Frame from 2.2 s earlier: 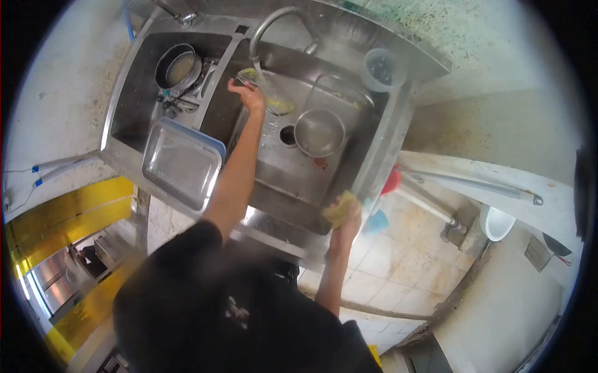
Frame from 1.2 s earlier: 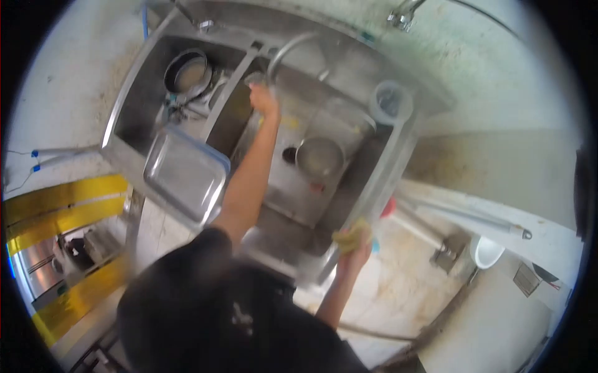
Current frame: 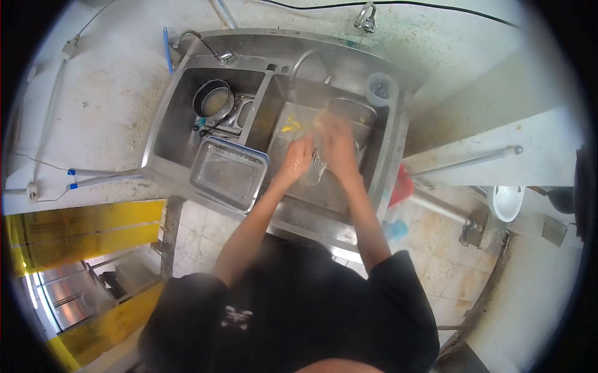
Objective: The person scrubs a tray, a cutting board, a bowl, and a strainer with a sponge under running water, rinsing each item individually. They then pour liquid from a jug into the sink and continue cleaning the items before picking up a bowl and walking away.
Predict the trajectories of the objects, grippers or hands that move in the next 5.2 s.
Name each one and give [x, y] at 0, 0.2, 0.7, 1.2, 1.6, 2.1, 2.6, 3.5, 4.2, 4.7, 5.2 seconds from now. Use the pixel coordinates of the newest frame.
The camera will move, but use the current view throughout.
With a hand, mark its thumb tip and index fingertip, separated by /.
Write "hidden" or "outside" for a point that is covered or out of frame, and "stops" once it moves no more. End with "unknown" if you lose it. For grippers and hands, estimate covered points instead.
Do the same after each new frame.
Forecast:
yellow sponge: [322, 123] [330, 145] [326, 174] [322, 201] [332, 222] [321, 239] [348, 228] [316, 253] hidden hidden hidden
wire mesh tray: [316, 154] [316, 168] [310, 182] [307, 167] [317, 205] [310, 215] [316, 218] [331, 227] [323, 233] [313, 238] [320, 242]
left hand: [310, 134]/[308, 147] [309, 151]/[308, 159] [301, 156]/[302, 165] [272, 153]/[289, 155] [279, 201]/[291, 198] [274, 226]/[287, 222] [285, 231]/[294, 220] [292, 245]/[302, 234] [283, 249]/[294, 244] [275, 248]/[290, 254] [279, 249]/[289, 259]
right hand: [322, 132]/[320, 121] [329, 154]/[325, 147] [315, 164]/[316, 161] [319, 200]/[322, 197] [331, 230]/[336, 225] [328, 245]/[329, 242] [341, 237]/[342, 234] [330, 251]/[329, 245] [314, 225]/[312, 223] [297, 218]/[297, 217] [332, 203]/[336, 200]

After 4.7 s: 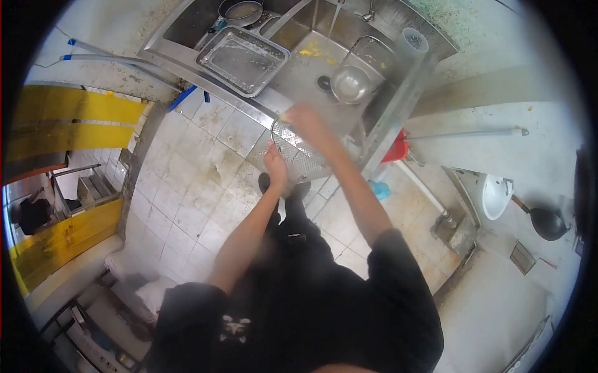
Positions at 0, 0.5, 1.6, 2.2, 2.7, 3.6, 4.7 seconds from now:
yellow sponge: hidden hidden hidden hidden hidden [386, 114] [307, 58]
wire mesh tray: [316, 142] [327, 140] [316, 137] [308, 152] [310, 152] [356, 115] [336, 101]
left hand: [270, 142]/[283, 155] [281, 134]/[286, 154] [273, 132]/[279, 147] [271, 143]/[281, 149] [271, 141]/[279, 143] [329, 119]/[329, 97] [293, 57]/[294, 53]
right hand: [307, 111]/[307, 112] [351, 104]/[355, 105] [377, 145]/[375, 140] [363, 164]/[362, 160] [365, 185]/[364, 185] [392, 108]/[385, 107] [310, 57]/[313, 56]

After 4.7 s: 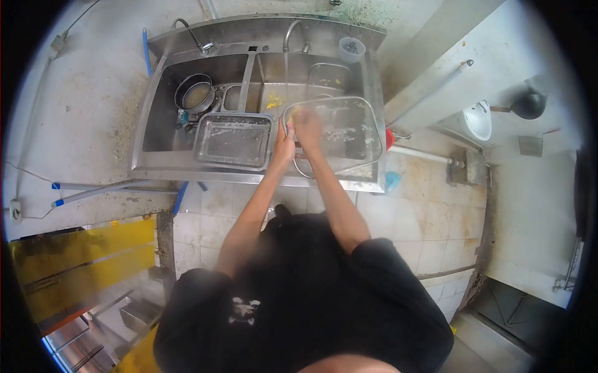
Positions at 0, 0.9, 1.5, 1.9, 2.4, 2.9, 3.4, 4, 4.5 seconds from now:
yellow sponge: [296, 116] hidden hidden hidden [242, 132] [350, 137] [365, 148] [379, 136] [382, 138]
wire mesh tray: [333, 136] [317, 122] [313, 126] [289, 103] [231, 145] [232, 137] stops
wire mesh tray: [330, 82] [330, 82] [330, 82] [330, 82] [330, 82] [330, 82] [319, 83] [273, 81] [269, 75]
left hand: [288, 121]/[282, 116] [274, 114]/[267, 97] [272, 114]/[273, 94] [247, 101]/[242, 87] [199, 131]/[195, 125] [303, 86]/[303, 88] [316, 77]/[314, 77] [276, 70]/[279, 72] [275, 76]/[274, 79]
right hand: [298, 114]/[300, 112] [302, 129]/[302, 125] [320, 111]/[311, 104] [322, 114]/[321, 112] [247, 131]/[246, 129] [355, 135]/[353, 133] [371, 145]/[369, 145] [384, 132]/[382, 131] [387, 132]/[384, 130]

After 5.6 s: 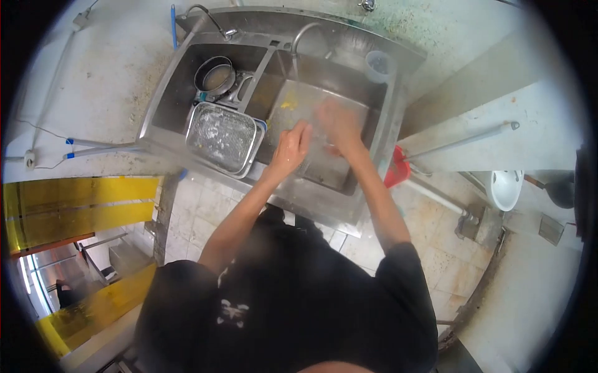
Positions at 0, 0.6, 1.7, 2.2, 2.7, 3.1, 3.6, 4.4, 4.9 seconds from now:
yellow sponge: hidden [340, 117] [300, 151] [322, 149] [343, 148] [359, 148] hidden hidden [355, 130]
wire mesh tray: [313, 135] [317, 146] [313, 156] [308, 155] [308, 155] [310, 148] [312, 153] [300, 153] [309, 157]
left hand: [311, 127]/[306, 133] [304, 146]/[296, 154] [286, 132]/[291, 147] [280, 130]/[286, 143] [281, 133]/[291, 145] [271, 141]/[284, 146] [294, 126]/[310, 133] [272, 133]/[285, 144] [269, 141]/[269, 164]
right hand: [322, 111]/[325, 112] [340, 119]/[342, 119] [319, 146]/[319, 145] [342, 154]/[341, 155] [335, 155]/[334, 157] [361, 150]/[360, 151] [303, 131]/[306, 131] [311, 140]/[320, 142] [356, 128]/[354, 130]

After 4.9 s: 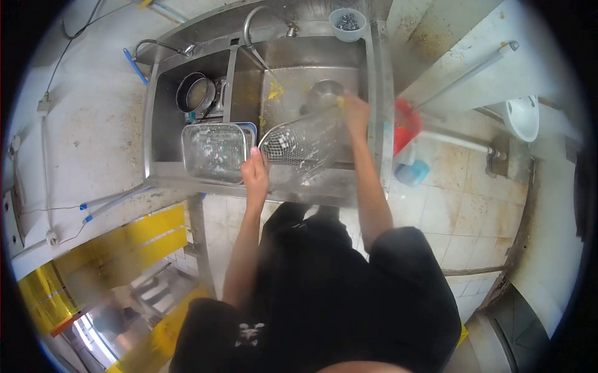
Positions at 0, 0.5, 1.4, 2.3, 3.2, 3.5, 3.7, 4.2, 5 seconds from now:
yellow sponge: [344, 100] [362, 121] [242, 164] [357, 154] [337, 101] [289, 86] [281, 90] [274, 100] [266, 109]
wire mesh tray: [304, 145] [289, 128] [227, 150] [213, 157] stops
steel bowl: [326, 98] [326, 98] [326, 98] [308, 97] [289, 83] [307, 89] [305, 97] [306, 102] [292, 86]
left hand: [250, 147]/[260, 169] [212, 136]/[232, 135] [190, 166]/[182, 160] [294, 105]/[290, 104] [285, 88]/[286, 86] [282, 99]/[279, 90] [278, 110]/[270, 89] [283, 113]/[276, 93] [264, 96]/[263, 85]
right hand: [342, 97]/[343, 99] [374, 113]/[349, 109] [246, 163]/[235, 159] [353, 145]/[353, 146] [341, 98]/[340, 94] [287, 88]/[291, 81] [281, 90]/[283, 85] [286, 93]/[284, 90] [267, 102]/[268, 96]

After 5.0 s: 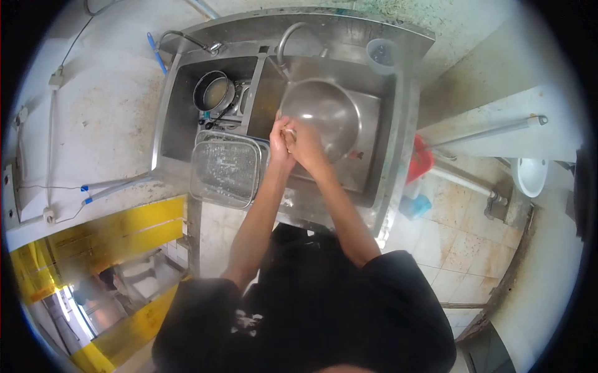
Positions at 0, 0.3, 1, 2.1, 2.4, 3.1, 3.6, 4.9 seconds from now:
yellow sponge: [289, 138] [305, 139] hidden [311, 80] [327, 122] [344, 122] [359, 122] [343, 94]
steel bowl: [320, 119] [328, 115] [330, 83] [335, 105] [323, 114] [335, 137] [336, 86] [331, 143]
left hand: [289, 123]/[290, 111] [295, 112]/[292, 96] [289, 100]/[306, 69] [304, 113]/[301, 83] [295, 119]/[289, 87] [322, 161]/[334, 130] [325, 114]/[324, 100] [292, 119]/[304, 115]
right hand: [292, 130]/[294, 124] [308, 132]/[307, 127] [297, 106]/[296, 96] [318, 89]/[321, 74] [324, 123]/[319, 113] [319, 132]/[310, 124] [359, 112]/[358, 106] [344, 96]/[338, 99]

